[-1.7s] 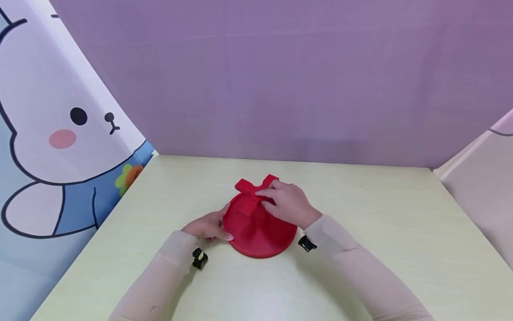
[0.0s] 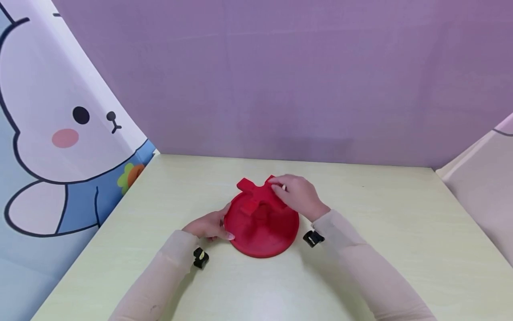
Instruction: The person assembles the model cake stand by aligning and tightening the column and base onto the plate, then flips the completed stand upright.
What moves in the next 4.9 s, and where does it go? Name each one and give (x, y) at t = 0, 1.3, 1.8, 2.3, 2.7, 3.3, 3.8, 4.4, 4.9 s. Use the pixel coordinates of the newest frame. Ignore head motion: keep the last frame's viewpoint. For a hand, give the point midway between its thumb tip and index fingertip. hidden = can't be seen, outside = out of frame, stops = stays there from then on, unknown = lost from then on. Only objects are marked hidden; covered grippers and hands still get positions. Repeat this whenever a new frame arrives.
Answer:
right hand: (268, 187) (266, 200) (273, 189) (273, 194) (273, 195) (272, 206) (271, 188) (270, 197) (268, 202)

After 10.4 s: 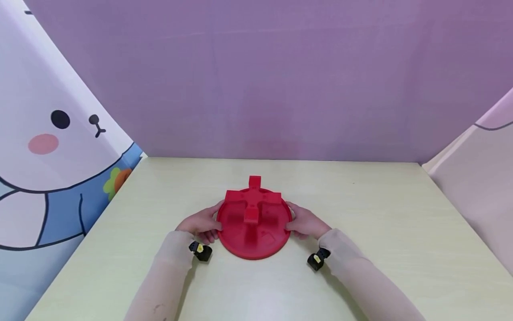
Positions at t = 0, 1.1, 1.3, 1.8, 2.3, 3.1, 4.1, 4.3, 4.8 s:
red cross-shaped stand base: (253, 196) (264, 196) (266, 193) (260, 175) (263, 172) (281, 158) hidden hidden hidden
red round plate: (254, 226) (264, 236) (266, 233) (266, 220) (268, 219) (281, 194) (272, 195) (272, 196) (275, 203)
left hand: (222, 216) (230, 226) (231, 225) (230, 214) (233, 213) (225, 193) (234, 202) stops
right hand: (282, 215) (296, 223) (300, 221) (306, 217) (303, 215) (311, 205) (303, 205) (307, 202) (311, 197)

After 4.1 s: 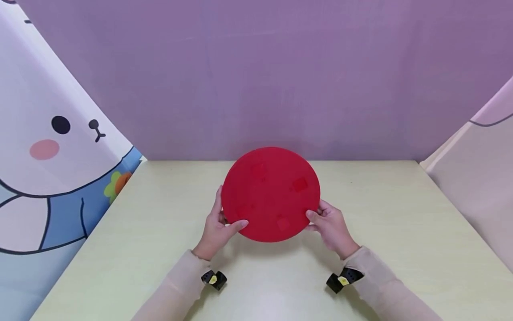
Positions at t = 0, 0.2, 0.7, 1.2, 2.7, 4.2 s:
red round plate: (271, 194) (271, 196) (274, 203) (274, 204) stops
right hand: (301, 204) (305, 201) (309, 196) (310, 198) (309, 197) (307, 200)

